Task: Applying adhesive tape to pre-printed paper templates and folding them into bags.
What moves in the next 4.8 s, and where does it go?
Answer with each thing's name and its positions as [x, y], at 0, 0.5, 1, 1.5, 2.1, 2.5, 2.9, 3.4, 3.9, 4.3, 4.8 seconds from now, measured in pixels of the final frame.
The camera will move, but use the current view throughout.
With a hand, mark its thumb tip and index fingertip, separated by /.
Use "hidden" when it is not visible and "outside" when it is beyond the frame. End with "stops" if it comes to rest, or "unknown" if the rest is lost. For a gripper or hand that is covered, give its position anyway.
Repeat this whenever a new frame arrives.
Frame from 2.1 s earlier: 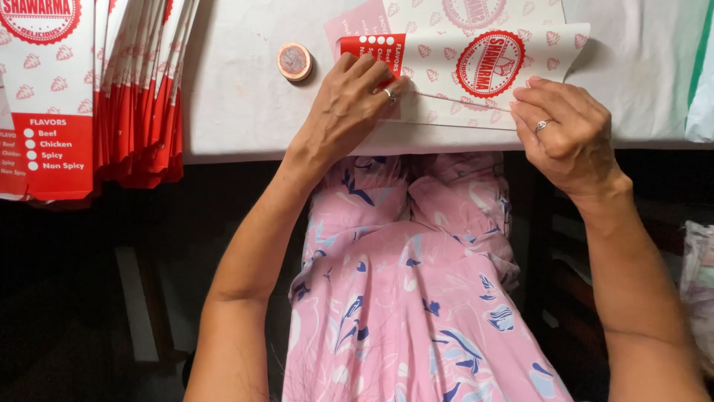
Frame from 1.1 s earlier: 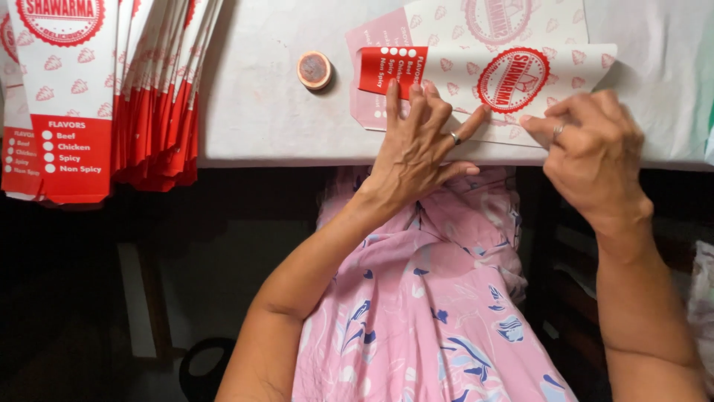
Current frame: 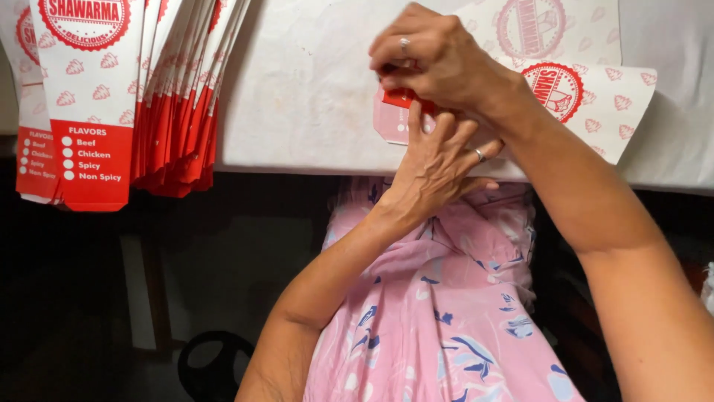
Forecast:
small round tape roll: [393, 71] [612, 76] [474, 60] [589, 154] [706, 135] [705, 134] [703, 139] [713, 134] stops
red and white shawarma paper bag: [524, 92] [510, 98] [516, 100] [521, 102] [517, 94] [128, 64] [101, 93] [105, 102] stops
red and white shawarma paper bag: [508, 33] [508, 33] [508, 33] [508, 33] [508, 33] [508, 33] [508, 33] [503, 84] stops
left hand: [498, 184]/[494, 143] [500, 188]/[517, 125] [498, 185]/[516, 126] [496, 190]/[514, 130] [475, 122]/[490, 110] [94, 48]/[60, 24] [169, 112]/[80, 83] [254, 90]/[163, 102] [438, 147]/[438, 133] [439, 145]/[438, 133] [446, 140]/[440, 134]
right hand: [374, 82]/[379, 67] [591, 79]/[609, 63] [460, 74]/[462, 55] [569, 155]/[584, 145] [685, 130]/[699, 118] [690, 133]/[699, 119] [667, 132]/[701, 106] [526, 152]/[538, 152] [529, 149]/[536, 153] [520, 152]/[535, 153] [526, 146]/[536, 151]

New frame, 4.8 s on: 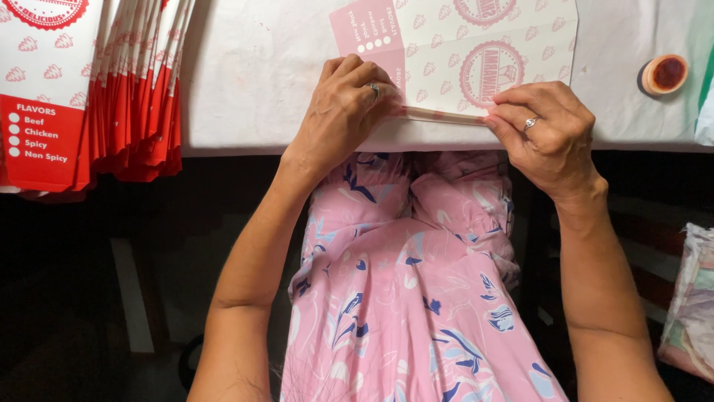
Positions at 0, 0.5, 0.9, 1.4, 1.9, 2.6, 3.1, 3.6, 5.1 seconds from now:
left hand: [405, 103]/[399, 97] [396, 90]/[388, 94] [397, 94]/[388, 95] [395, 103]/[390, 98] [396, 107]/[391, 98] [395, 97]/[387, 98] [386, 104]/[382, 102] [368, 101]/[354, 101] [381, 112]/[385, 100]
right hand: [485, 104]/[495, 108] [485, 96]/[499, 107] [411, 108]/[425, 103] [411, 109]/[424, 102] [410, 114]/[426, 107] [411, 99]/[422, 104] [407, 102]/[414, 109] [406, 104]/[419, 103] [413, 104]/[437, 101]

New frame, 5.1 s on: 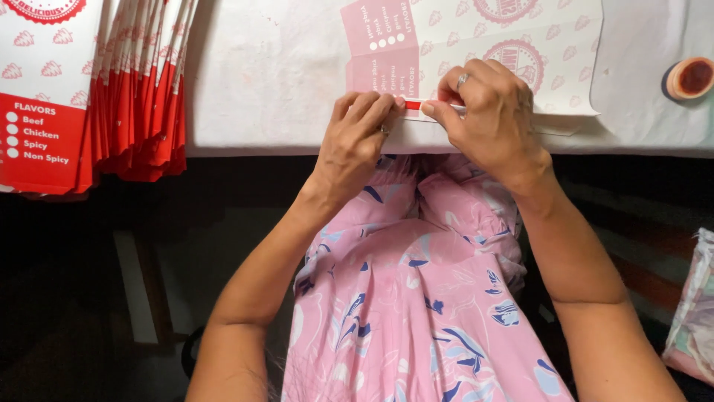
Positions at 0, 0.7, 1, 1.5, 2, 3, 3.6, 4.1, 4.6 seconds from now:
small round tape roll: [691, 78] [691, 78] [691, 78] [691, 78] [691, 78] [619, 91] [507, 114] [495, 116] [437, 109]
left hand: [394, 115]/[398, 102] [441, 163]/[437, 104] [435, 175]/[464, 103] [440, 177]/[485, 104] [439, 177]/[487, 105] [437, 175]/[483, 105] [438, 170]/[480, 103] [430, 155]/[466, 102] [438, 146]/[399, 86]
right hand: [425, 106]/[451, 104] [466, 102]/[474, 101] [472, 111]/[501, 107] [503, 105]/[514, 102] [533, 107]/[555, 109] [594, 79]/[611, 70] [487, 119]/[497, 106] [476, 124]/[487, 108] [423, 131]/[439, 79]

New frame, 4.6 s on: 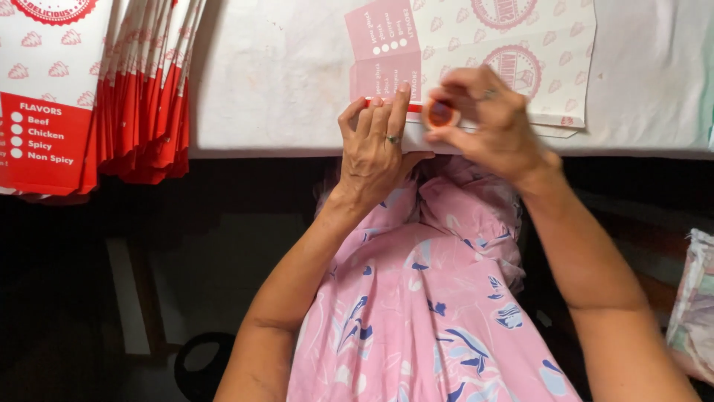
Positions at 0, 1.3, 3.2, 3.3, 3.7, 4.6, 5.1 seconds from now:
small round tape roll: [441, 114] hidden [315, 89] stops
red and white shawarma paper bag: [473, 49] [476, 53] [468, 40] [468, 43] [479, 62] [492, 64] [491, 66]
left hand: [441, 150]/[404, 91] [421, 107]/[422, 84] [465, 135]/[447, 94] [465, 134]/[446, 94] [461, 133]/[448, 96] [397, 78]/[400, 84] [400, 78]/[405, 83]
right hand: [426, 135]/[443, 85] [472, 120]/[474, 114] unknown

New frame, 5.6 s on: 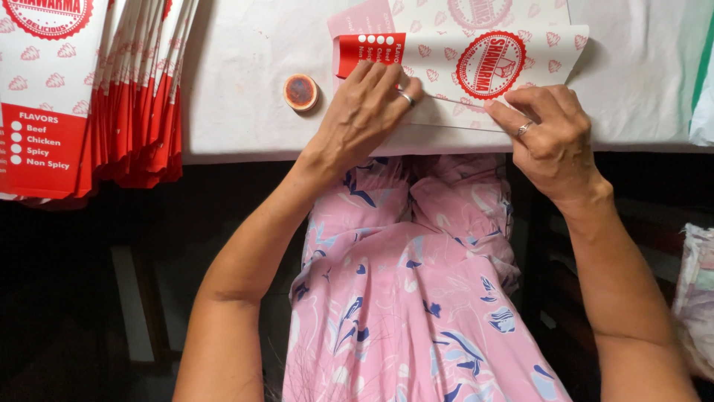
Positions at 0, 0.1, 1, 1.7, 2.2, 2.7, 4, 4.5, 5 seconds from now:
small round tape roll: [300, 92] [300, 92] [413, 59] [482, 30] [372, 31] [621, 28] [616, 14] [352, 30] [574, 39]
left hand: [398, 89]/[414, 83] [396, 101]/[421, 80] [446, 157]/[445, 96] [447, 161]/[459, 86] [447, 158]/[452, 97] [449, 160]/[457, 88] [449, 150]/[479, 98] [441, 133]/[470, 103] [447, 129]/[483, 98]
right hand: [521, 104]/[489, 106] [512, 107]/[488, 106] [395, 65]/[390, 50] [464, 38]/[467, 21] [355, 52]/[358, 37] [608, 33]/[608, 21] [590, 30]/[604, 16] [352, 51]/[342, 32] [563, 40]/[574, 22]

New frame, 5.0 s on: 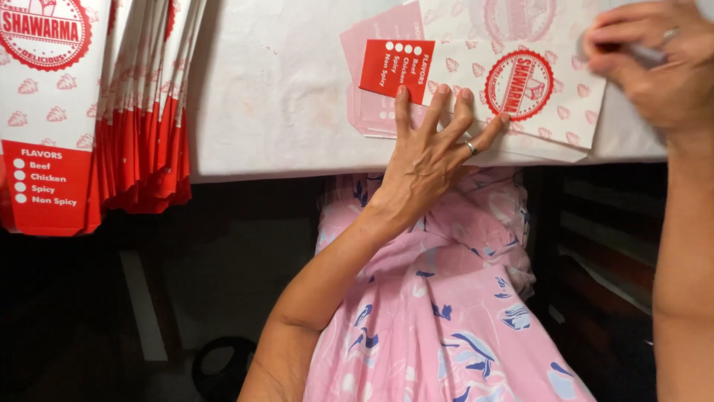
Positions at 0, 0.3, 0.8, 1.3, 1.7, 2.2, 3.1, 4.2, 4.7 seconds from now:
small round tape roll: [600, 47] [643, 46] [621, 35] [663, 55] [669, 68] [670, 60] [675, 66] [675, 66] hidden
red and white shawarma paper bag: [491, 83] [493, 78] [490, 79] [492, 74] [484, 78] [191, 68] [48, 118] stops
stack of flat printed paper templates: [480, 25] [480, 25] [480, 25] [480, 25] [480, 25] [480, 25] [480, 25] [488, 86] [522, 99]
left hand: [462, 142]/[503, 114] [463, 149]/[506, 112] [463, 158]/[508, 116] [459, 138]/[504, 111] [471, 114]/[512, 106] [118, 41]/[107, 36] [338, 114]/[305, 65] [350, 106]/[354, 73] [386, 66]/[318, 31]
right hand: [587, 47]/[601, 29] [627, 40]/[640, 29] [597, 34]/[600, 33] [643, 55]/[653, 46] [654, 70]/[672, 52] [655, 61]/[665, 49] [504, 146]/[531, 122] [560, 80]/[615, 53] [615, 52]/[669, 37]

